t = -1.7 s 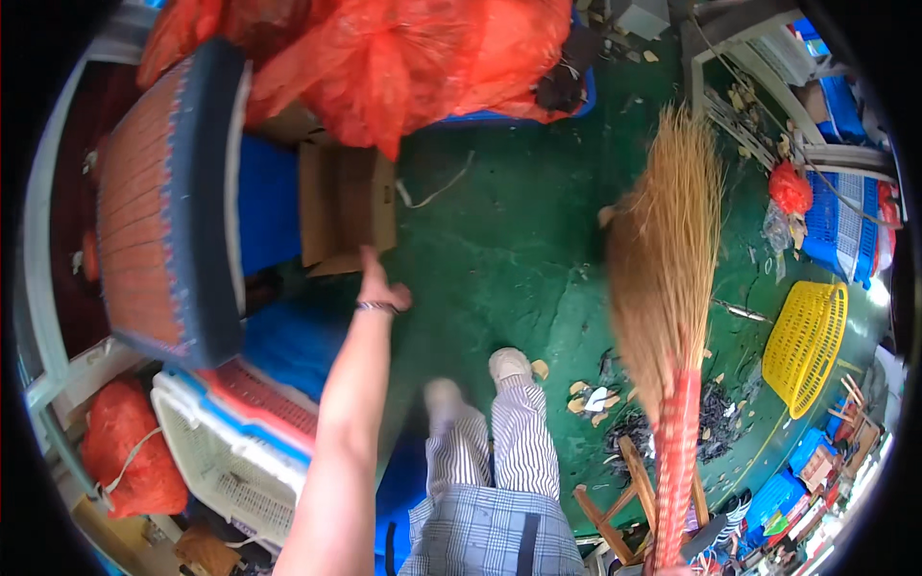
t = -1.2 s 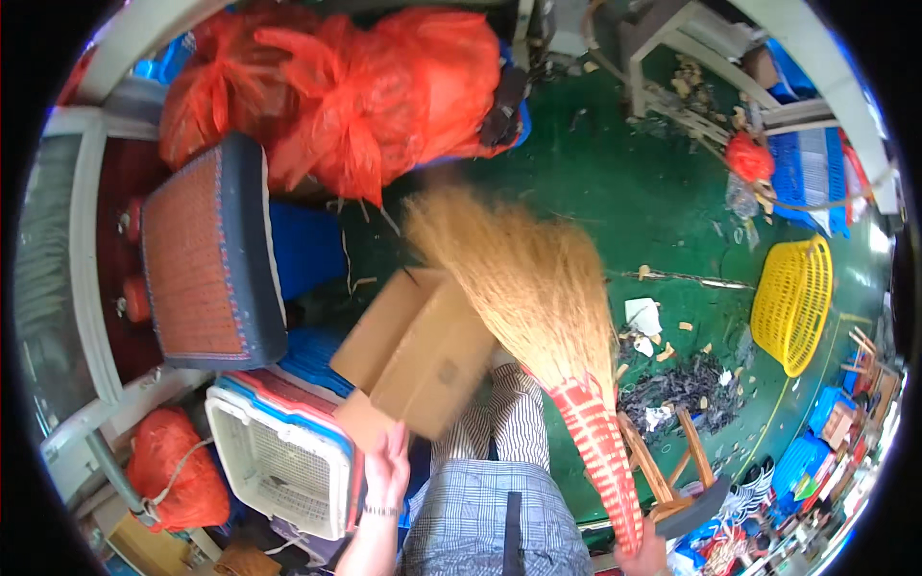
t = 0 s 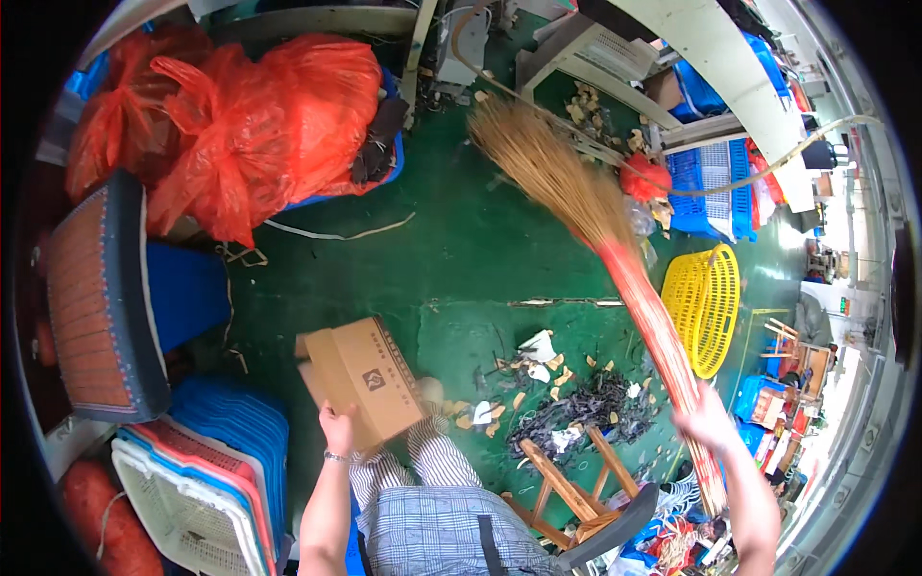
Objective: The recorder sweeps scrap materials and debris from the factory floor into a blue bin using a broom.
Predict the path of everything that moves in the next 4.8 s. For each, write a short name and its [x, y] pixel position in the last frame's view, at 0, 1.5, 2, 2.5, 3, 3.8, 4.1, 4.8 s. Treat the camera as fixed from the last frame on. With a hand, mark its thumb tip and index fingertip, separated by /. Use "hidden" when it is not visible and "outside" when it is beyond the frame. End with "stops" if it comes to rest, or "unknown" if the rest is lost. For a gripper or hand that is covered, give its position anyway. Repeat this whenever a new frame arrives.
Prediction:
straw broom with red handle: [617, 252] [633, 304] [486, 63] [490, 108] [476, 102] [612, 323] [729, 381] [585, 195]
small cardboard box: [360, 382] [308, 307] stops
left hand: [354, 407]/[346, 395] [321, 461]/[324, 459] [335, 429]/[338, 425] [368, 388]/[374, 384] [348, 397]/[353, 394] [436, 402]/[441, 401] [573, 431]/[573, 426] [461, 430]/[463, 425]
right hand: [678, 414]/[687, 389] [747, 467]/[739, 451] [646, 157]/[632, 180] [620, 187]/[619, 219] [558, 189]/[553, 212] [718, 553]/[703, 517] [741, 511]/[737, 507] [641, 302]/[634, 263]

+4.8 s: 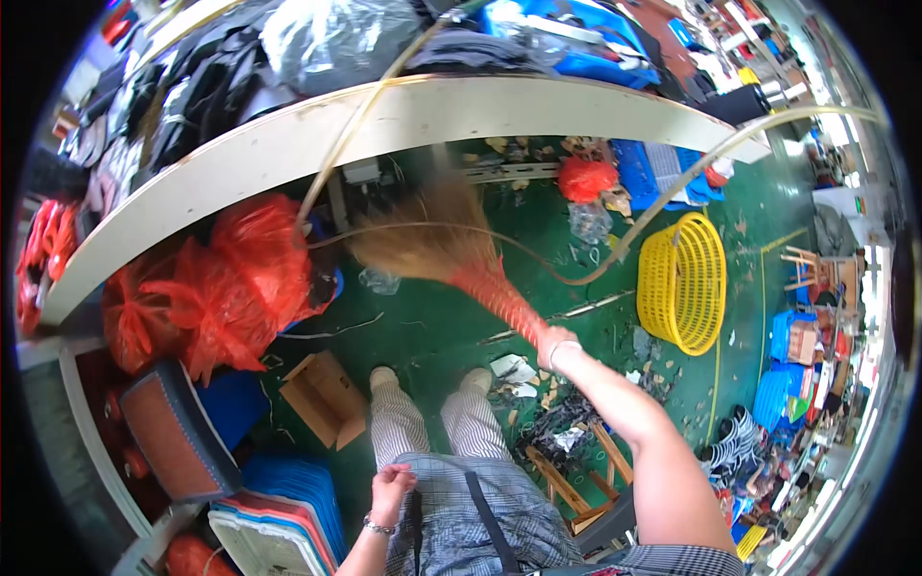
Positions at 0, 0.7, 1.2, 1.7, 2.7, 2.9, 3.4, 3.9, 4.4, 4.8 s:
straw broom with red handle: [473, 274] [639, 336] [554, 194] [591, 181] [614, 213] [615, 261] [554, 218] [566, 283] [590, 338] [573, 325]
small red plastic bag: [586, 179] [586, 179] [586, 179] [629, 268] [589, 335] stops
left hand: [406, 472]/[409, 468] [606, 523]/[592, 518] [544, 281]/[538, 276] [563, 254]/[558, 250] [578, 311]/[566, 291] [564, 329]/[552, 312] [532, 346]/[525, 339] [542, 411]/[533, 402] [567, 459]/[562, 456] [522, 513]/[517, 502]
right hand: [543, 350]/[533, 316] [606, 466]/[612, 432] [520, 225]/[513, 230] [561, 206]/[553, 209] [588, 253]/[583, 257] [575, 280]/[570, 281] [516, 275]/[508, 284] [526, 345]/[521, 351] [561, 398]/[552, 402] [525, 421]/[515, 417]

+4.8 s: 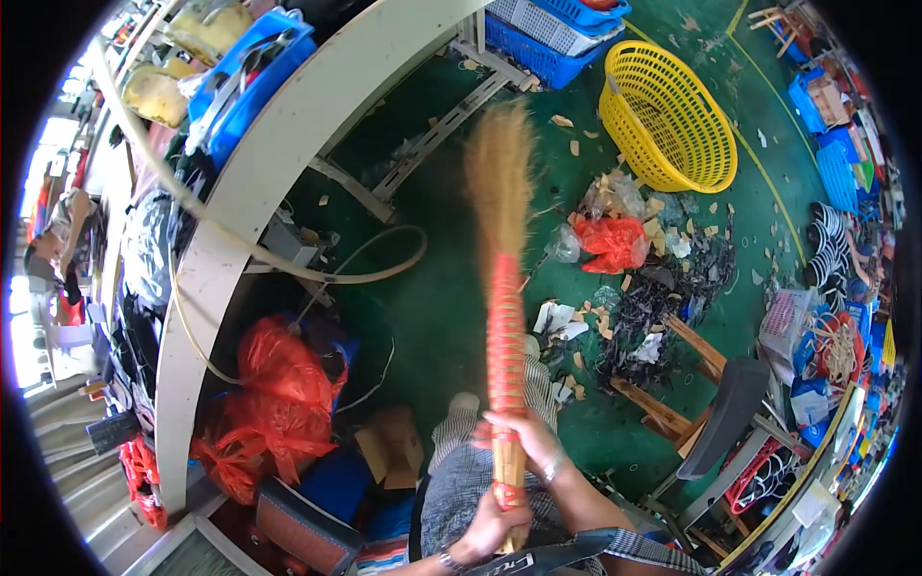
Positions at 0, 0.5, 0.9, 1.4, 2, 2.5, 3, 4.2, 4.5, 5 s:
straw broom with red handle: [504, 281] [677, 383] [623, 411] [595, 427] [580, 523] [503, 551] [667, 437] [725, 480] [724, 537] [760, 512]
wooden stool with black seat: [706, 410] [706, 410] [706, 410] [706, 410] [706, 410] [708, 413] [743, 368] [775, 417] [751, 458] [750, 492]
small red plastic bag: [611, 242] [678, 251] [776, 297] stops
pile of scraps and debris: [660, 295] [638, 344] [688, 305] stops
left hand: [528, 509]/[523, 496] [594, 523]/[587, 513] [532, 572]/[539, 555] [370, 510]/[370, 505] [689, 453]/[679, 437] [713, 409]/[705, 405] [774, 341]/[759, 336] [777, 414]/[774, 395] [746, 452]/[745, 442] [756, 477]/[754, 474]
right hand: [490, 415]/[489, 410] [630, 445]/[623, 440] [580, 531]/[573, 518] [589, 512]/[593, 508] outside outside [628, 470]/[617, 462] [686, 530]/[678, 532] outside outside

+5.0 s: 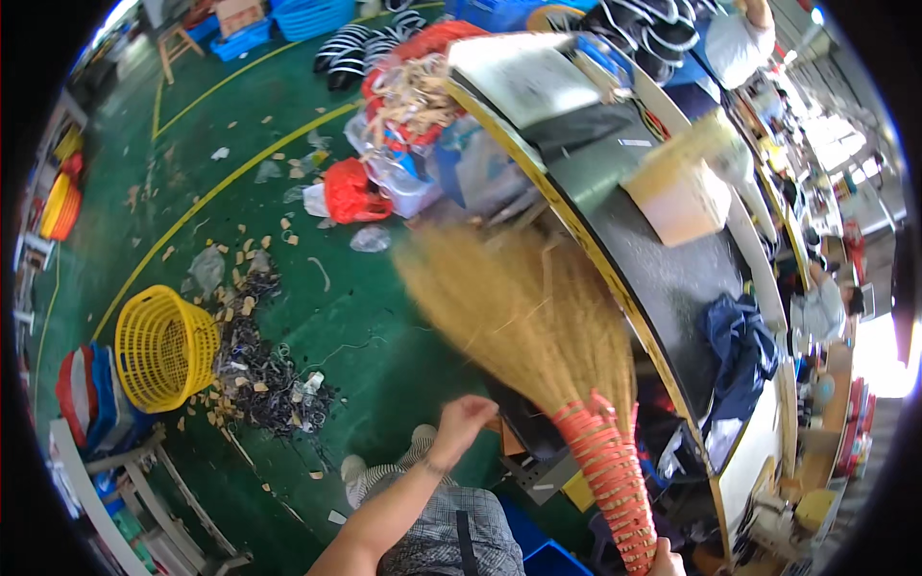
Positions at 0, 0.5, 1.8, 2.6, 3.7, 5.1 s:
straw broom with red handle: [583, 403] [332, 297] [212, 216] [220, 244] [282, 486] [241, 543]
yellow plastic basket: [166, 348] [166, 348] [166, 348] [155, 349] outside outside
left hand: [492, 415]/[489, 411] [78, 449]/[102, 462] [197, 352]/[212, 356] [186, 374]/[197, 369] outside outside
right hand: [626, 575]/[647, 548] [420, 411]/[424, 404] [232, 211]/[239, 214] [261, 221]/[270, 223] [286, 432]/[299, 439] [217, 488]/[229, 491]

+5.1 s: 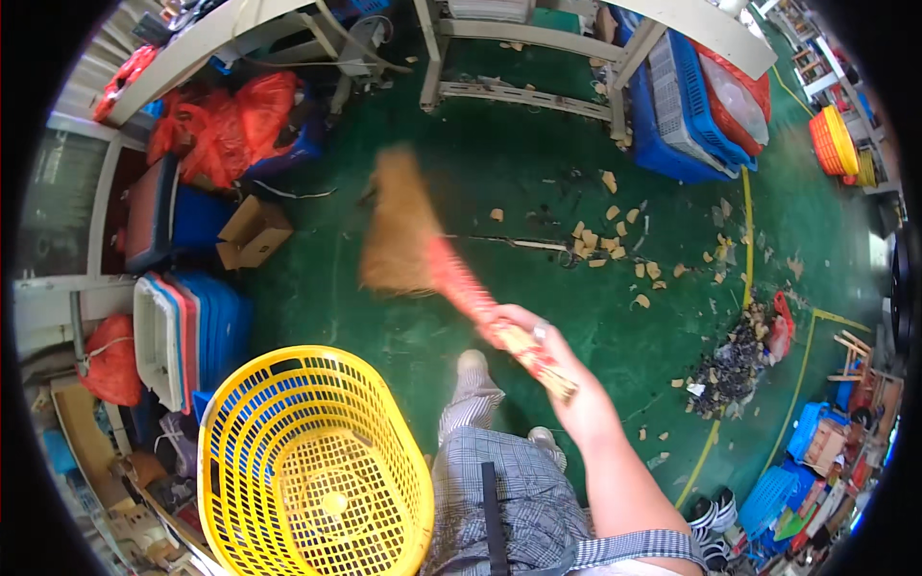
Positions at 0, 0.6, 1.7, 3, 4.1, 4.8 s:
straw broom with red handle: [444, 266] [699, 263] [790, 337] [356, 384] [196, 346] [505, 523]
yellow plastic basket: [317, 468] [405, 307] [597, 206] hidden hidden [600, 163]
blue plastic bin: [266, 409] [266, 409] [266, 409] [266, 409] [333, 425] [734, 334]
left hand: outside [269, 436]/[262, 426] [524, 137]/[523, 141] [646, 276]/[641, 282] [317, 483]/[321, 490] [743, 322]/[747, 315]
right hand: [539, 353]/[522, 360] [710, 388]/[696, 391] [819, 408]/[816, 413] [301, 230]/[285, 231] [192, 281]/[196, 275] [549, 493]/[542, 480]

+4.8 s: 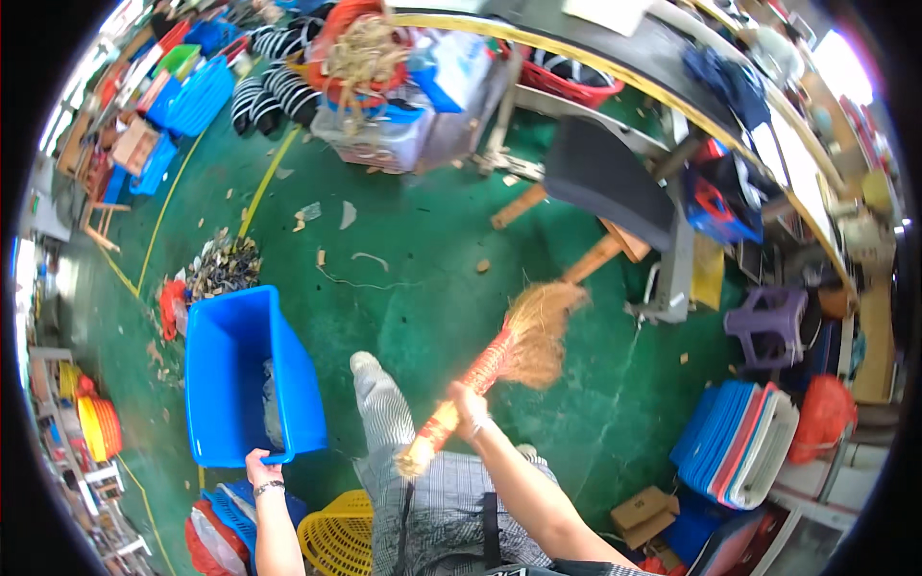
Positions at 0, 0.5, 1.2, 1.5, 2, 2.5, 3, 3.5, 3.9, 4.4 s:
straw broom with red handle: [497, 356] [256, 251] [215, 197] [256, 100] [267, 139] [234, 146] [162, 216] [197, 256] [194, 315] [188, 299]
blue plastic bin: [252, 377] [244, 372] [234, 365] [199, 341] [197, 340] [189, 334] [132, 355] [121, 407] [116, 398] [123, 329]
pile of scraps and debris: [223, 268] [223, 268] [207, 280] [222, 291] stops
left hand: [266, 449]/[261, 450] [307, 430]/[319, 432] [253, 433]/[251, 433] [221, 405]/[221, 408] [208, 391]/[214, 393] [212, 390]/[213, 392] [150, 421]/[148, 423] [143, 457]/[142, 455] [121, 433]/[123, 437] [145, 345]/[144, 347]
right hand: [452, 391]/[455, 394] [263, 314]/[272, 319] [231, 208]/[241, 208] [273, 125]/[278, 122] [265, 165]/[269, 167] [231, 166]/[233, 167] [171, 213]/[176, 218] [196, 259]/[198, 263] [187, 340]/[191, 344] [182, 316]/[183, 320]

